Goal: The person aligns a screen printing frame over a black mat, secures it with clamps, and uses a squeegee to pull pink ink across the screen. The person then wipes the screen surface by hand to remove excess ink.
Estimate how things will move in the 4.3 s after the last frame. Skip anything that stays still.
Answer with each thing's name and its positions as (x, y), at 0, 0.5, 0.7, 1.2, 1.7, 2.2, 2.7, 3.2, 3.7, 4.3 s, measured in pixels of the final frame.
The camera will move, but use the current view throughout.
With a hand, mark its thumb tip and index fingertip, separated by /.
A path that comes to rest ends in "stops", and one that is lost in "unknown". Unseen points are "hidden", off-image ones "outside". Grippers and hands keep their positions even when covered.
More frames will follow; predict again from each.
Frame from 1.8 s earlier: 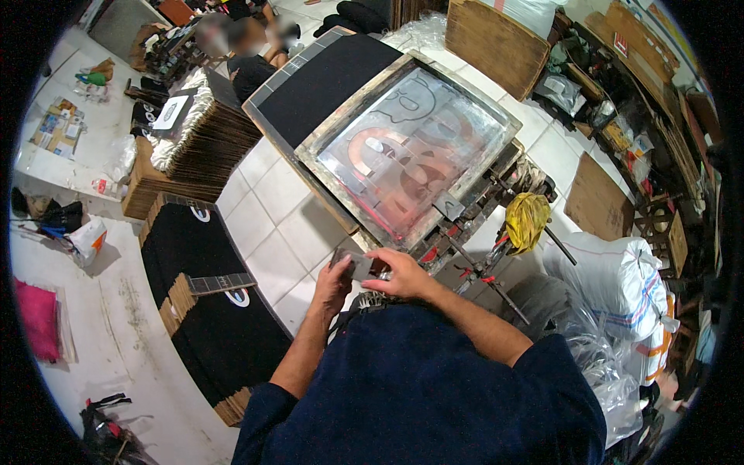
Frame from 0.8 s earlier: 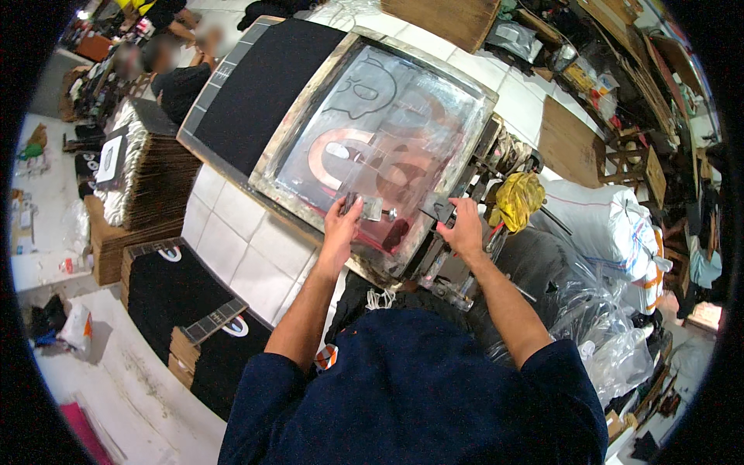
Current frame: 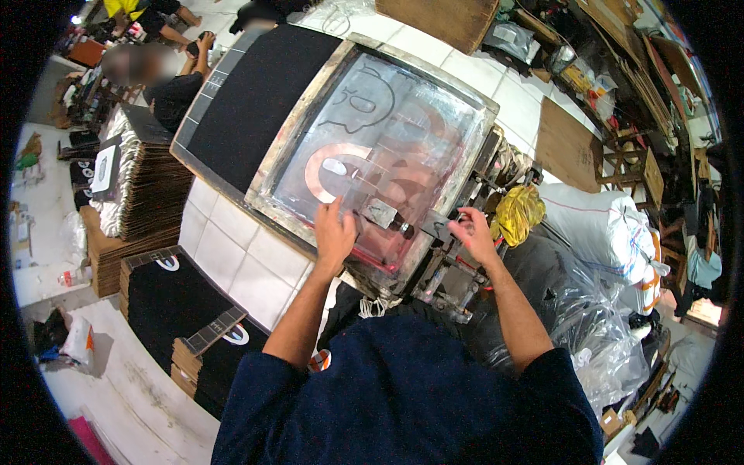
metal screw clamp: (438, 226) (445, 231) (443, 235) (441, 237) (413, 157) (419, 166) stops
left hand: (346, 213)/(338, 196) (295, 337)/(299, 342) (317, 362)/(323, 370) (319, 348)/(322, 347) (310, 357)/(316, 365) (293, 313)/(299, 306) (212, 305)/(225, 301) (126, 344)/(131, 342) (154, 299)/(152, 312) (145, 127)/(132, 127)
right hand: (453, 225)/(460, 218) (442, 226)/(452, 210) (441, 227)/(451, 209) (432, 231)/(443, 210) (405, 166)/(427, 149) (309, 276)/(309, 256) (202, 326)/(214, 299) (193, 245)/(191, 239) (218, 213)/(223, 205) (266, 233)/(264, 234)

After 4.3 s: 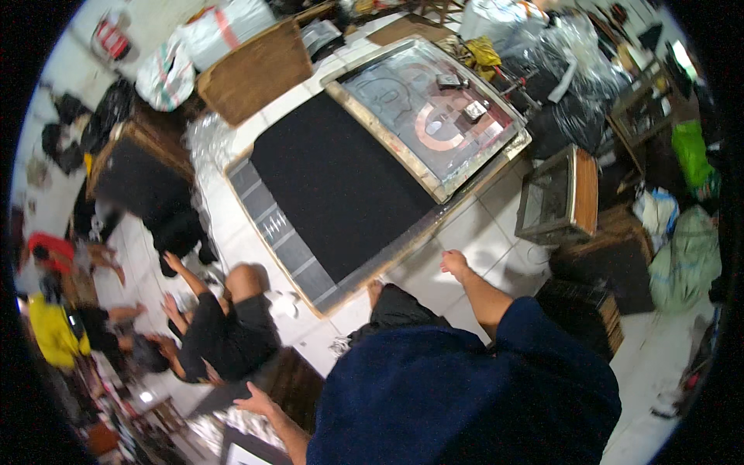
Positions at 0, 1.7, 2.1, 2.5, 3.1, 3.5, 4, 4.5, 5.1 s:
wooden screen printing frame: (424, 110) (424, 115) (351, 163) (327, 229) (361, 298) (353, 307) (362, 306) (373, 300) (381, 295)
metal screw clamp: (474, 112) (474, 112) (426, 185) (386, 317) (403, 398) (391, 406) (396, 405) (402, 403) (416, 399)
metal screw clamp: (449, 81) (449, 81) (399, 130) (372, 221) (414, 324) (405, 335) (413, 335) (422, 329) (437, 318)
board with black shirt: (355, 169) (355, 169) (355, 169) (355, 169) (369, 167) (361, 162) (372, 153) (388, 143) (390, 143)
left hand: (246, 380)/(232, 401) (351, 82)/(340, 80) (273, 130)/(265, 126) (253, 160)/(262, 154) (267, 169)/(261, 157) (258, 156)/(254, 143) (275, 144)/(269, 130) (297, 127)/(290, 115) (293, 129)/(288, 119)
right hand: (441, 253)/(439, 260) (463, 180)/(479, 191) (400, 274)/(410, 284) (336, 396)/(351, 403) (311, 424)/(326, 428) (301, 427)/(318, 431) (304, 426)/(318, 432) (307, 423)/(322, 428) (316, 422)/(330, 428)

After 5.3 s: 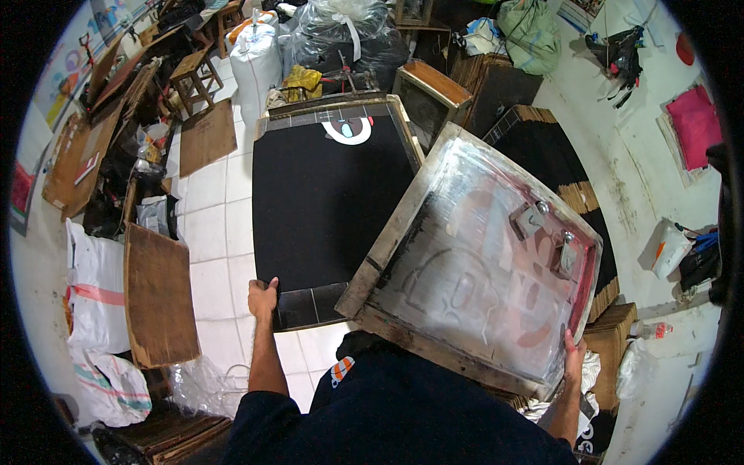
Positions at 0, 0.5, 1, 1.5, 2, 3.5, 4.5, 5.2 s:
wooden screen printing frame: (481, 263) (490, 259) (534, 220) (543, 196) (518, 142) (509, 113) (504, 110) (510, 108)
metal screw clamp: (565, 258) (566, 252) (588, 208) (594, 184) (567, 136) (556, 97) (548, 94) (560, 88)
metal screw clamp: (530, 221) (534, 218) (568, 180) (571, 158) (542, 106) (526, 74) (516, 71) (523, 64)
board with black shirt: (331, 207) (331, 209) (308, 204) stops
hinged metal press arm: (325, 100) (325, 100) (325, 100) (325, 100) (325, 111) (318, 64) (322, 57) (322, 57)
yellow cloth: (302, 83) (302, 83) (302, 83) (302, 83) (302, 83) (302, 83) (314, 95) (303, 115)
left hand: (276, 279)/(258, 283) (268, 280)/(249, 286) (343, 231)/(315, 233) (380, 170)/(357, 171) (359, 109)/(332, 124) (352, 58)/(342, 65) (316, 96)/(309, 97) (290, 119)/(287, 119)
right hand: (567, 331)/(567, 326) (575, 316)/(575, 312) (609, 258)/(610, 257) (609, 225)/(608, 228) (577, 169)/(575, 177) (569, 123)/(572, 131) (563, 116)/(565, 126) (570, 108)/(575, 118)

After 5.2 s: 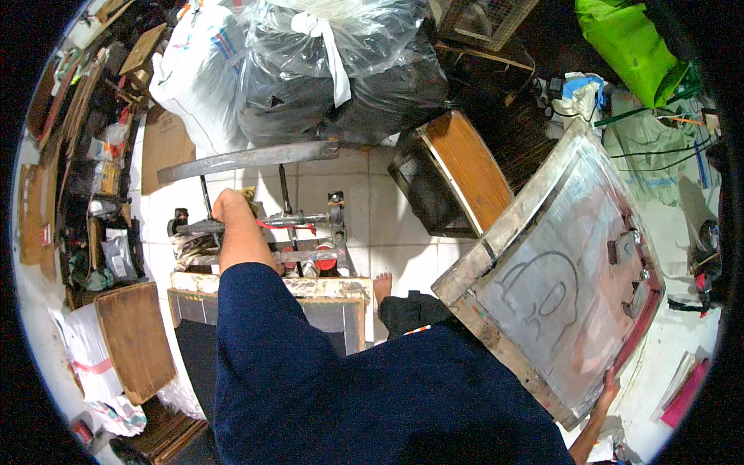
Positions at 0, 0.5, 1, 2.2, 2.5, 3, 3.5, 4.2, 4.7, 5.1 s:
wooden screen printing frame: (560, 277) (554, 271) (547, 260) (469, 372) (464, 403) (446, 432) (434, 440) (434, 441) (431, 438) (361, 441)
metal screw clamp: (637, 296) (633, 284) (621, 249) (564, 337) (551, 383) (520, 439) (508, 455) (509, 460) (504, 454) (434, 440)
metal screw clamp: (622, 246) (617, 239) (602, 216) (523, 347) (513, 393) (489, 443) (477, 457) (477, 461) (473, 459) (375, 451)
board with black shirt: (203, 355) (203, 355) (203, 355) (203, 355) (203, 355) (275, 373) (275, 373) (278, 361) (283, 396) (283, 396)
yellow cloth: (249, 200) (242, 205) (318, 220) stops
left hand: (225, 220)/(224, 212) (189, 225)/(205, 225) (442, 292)/(440, 287) (309, 444)/(306, 438) (270, 447)/(261, 446) (240, 428)/(215, 421) (231, 427)/(208, 417) (235, 420)/(214, 414) (251, 448)/(238, 432) (280, 460)/(267, 441)
right hand: (611, 369)/(612, 361) (609, 358)/(610, 349) (610, 325)/(611, 315) (554, 421)/(558, 407) (530, 452)/(537, 439) outside outside outside outside (442, 464)/(451, 456)

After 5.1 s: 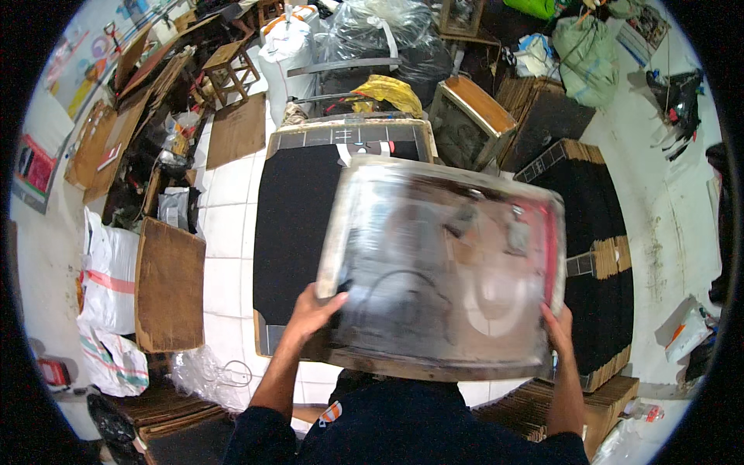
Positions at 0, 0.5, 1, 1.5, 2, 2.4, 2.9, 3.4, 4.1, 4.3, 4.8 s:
wooden screen printing frame: (442, 270) (317, 274) (337, 218) (345, 170) stops
metal screw clamp: (516, 235) (343, 226) (374, 173) (377, 127) stops
metal screw clamp: (462, 219) (288, 235) (322, 169) (332, 122) stops
board with black shirt: (302, 227) (302, 227) (302, 227) (302, 227) (302, 227) (348, 235) (347, 245) (353, 239) stops
left hand: (342, 296)/(326, 286) (237, 343)/(226, 339) (247, 257)/(241, 256) (257, 190)/(250, 188) (252, 193)/(246, 196) (249, 285)/(252, 296) (259, 297)/(260, 302) (258, 290)/(252, 292) (245, 222)/(231, 242) (242, 225)/(229, 241) (250, 232)/(239, 240)
right hand: (539, 305)/(544, 301) (404, 279)/(414, 264) (420, 228)/(433, 218) (414, 170)/(428, 164) (413, 171)/(426, 161) (441, 248)/(448, 245) (443, 258)/(449, 256) (448, 252)/(460, 243) (424, 212)/(437, 200) stops

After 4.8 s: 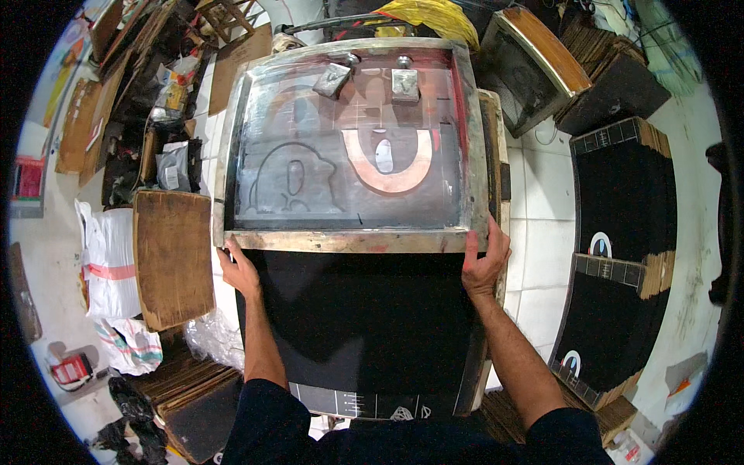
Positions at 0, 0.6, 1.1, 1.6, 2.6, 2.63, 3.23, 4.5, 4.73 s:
left hand: (229, 240)/(220, 242) (233, 237)/(222, 248) (234, 235)/(213, 243) (229, 237)/(206, 246) (386, 254)/(346, 258) (386, 254)/(347, 257) (387, 258)/(348, 263) (397, 248)/(352, 254) (354, 274)/(312, 275)
right hand: (470, 233)/(489, 215) (476, 232)/(492, 215) (472, 231)/(491, 212) (468, 230)/(488, 212) (567, 238)/(567, 233) (570, 232)/(571, 227) (595, 197)/(594, 197) (490, 207)/(500, 181) (477, 213)/(496, 192)

